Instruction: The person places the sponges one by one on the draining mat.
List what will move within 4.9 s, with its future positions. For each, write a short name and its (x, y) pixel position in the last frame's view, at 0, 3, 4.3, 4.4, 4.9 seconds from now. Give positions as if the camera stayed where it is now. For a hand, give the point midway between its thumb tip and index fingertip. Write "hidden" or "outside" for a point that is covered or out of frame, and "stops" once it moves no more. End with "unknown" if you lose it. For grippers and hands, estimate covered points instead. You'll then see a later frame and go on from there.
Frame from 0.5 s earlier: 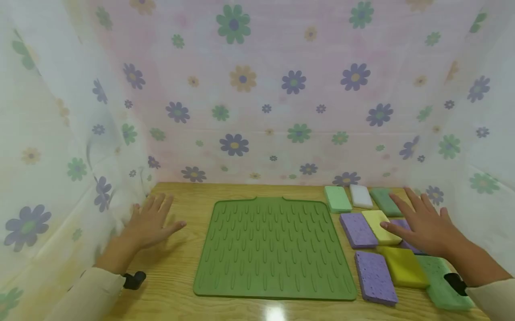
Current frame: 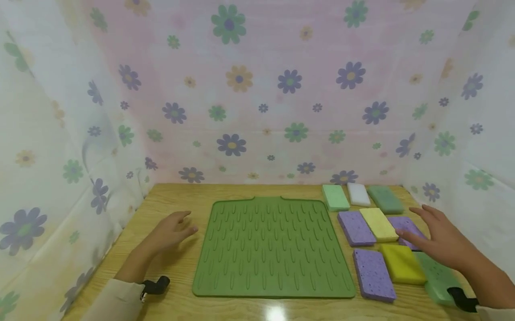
light green speckled sponge: (440, 279) (440, 258) (366, 221) (359, 221) (327, 217)
right hand: (410, 220) (446, 241) (378, 209) (370, 207) (338, 205)

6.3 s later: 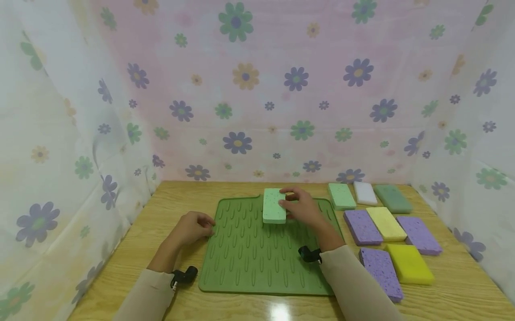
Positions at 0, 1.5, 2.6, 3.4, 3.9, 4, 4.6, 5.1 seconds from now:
light green speckled sponge: (274, 205) (230, 208) stops
right hand: (284, 197) (241, 207) (237, 210) (242, 212) (254, 219) (258, 220) (283, 222) (312, 226)

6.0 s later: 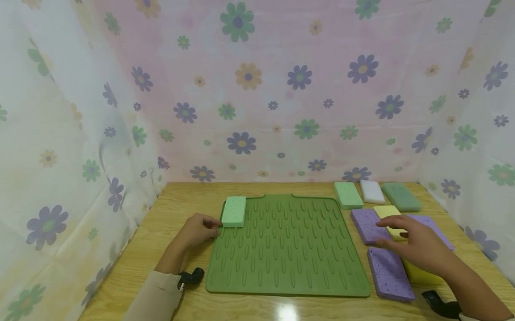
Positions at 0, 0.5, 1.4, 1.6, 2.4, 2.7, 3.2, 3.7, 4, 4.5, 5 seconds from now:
bright yellow sponge: (420, 269) (420, 269) (420, 269) (418, 262) (417, 260) (418, 256) (412, 248) (392, 240) (380, 235) (360, 227) (337, 219)
right hand: (381, 234) (407, 248) (417, 259) (417, 261) (420, 263) (420, 261) (414, 253) (394, 242) (382, 237) (361, 229) (337, 221)

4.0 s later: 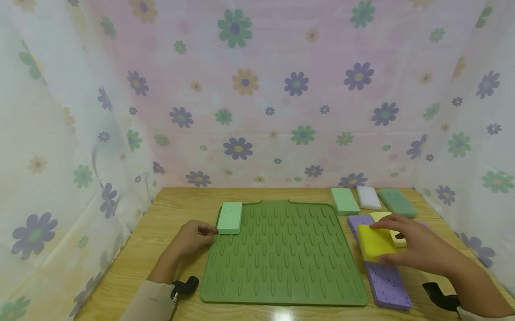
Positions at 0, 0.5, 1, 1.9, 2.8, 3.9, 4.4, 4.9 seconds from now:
bright yellow sponge: (377, 243) (357, 234) (334, 225) (289, 216) (266, 213) (254, 217) stops
right hand: (379, 243) (358, 235) (334, 227) (292, 218) (269, 214) (258, 218) stops

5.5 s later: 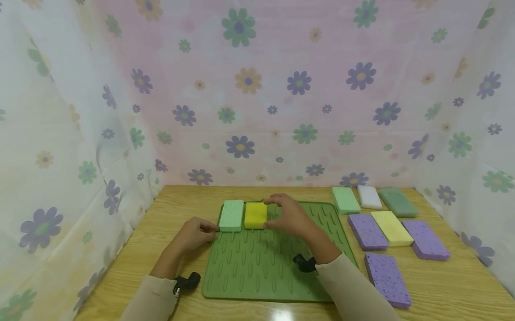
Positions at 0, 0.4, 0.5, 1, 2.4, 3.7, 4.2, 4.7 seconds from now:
purple speckled sponge: (388, 280) (388, 280) (388, 280) (388, 280) (388, 280) (387, 276) (387, 274) (377, 263)
right hand: (267, 214) (277, 221) (282, 222) (301, 228) (363, 243) (387, 261) (389, 260) (380, 248)

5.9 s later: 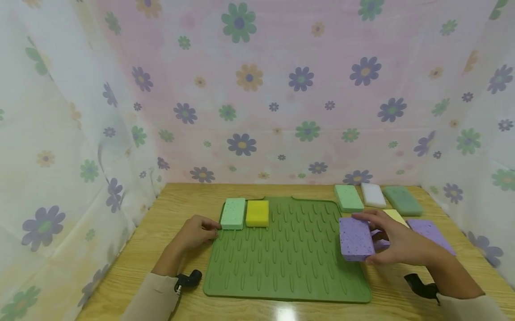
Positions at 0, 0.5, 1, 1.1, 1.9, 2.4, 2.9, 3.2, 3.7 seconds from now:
purple speckled sponge: (356, 238) (335, 230) (317, 224) (314, 223) (296, 217) (285, 214) stops
right hand: (364, 236) (345, 227) (327, 224) (324, 222) unknown

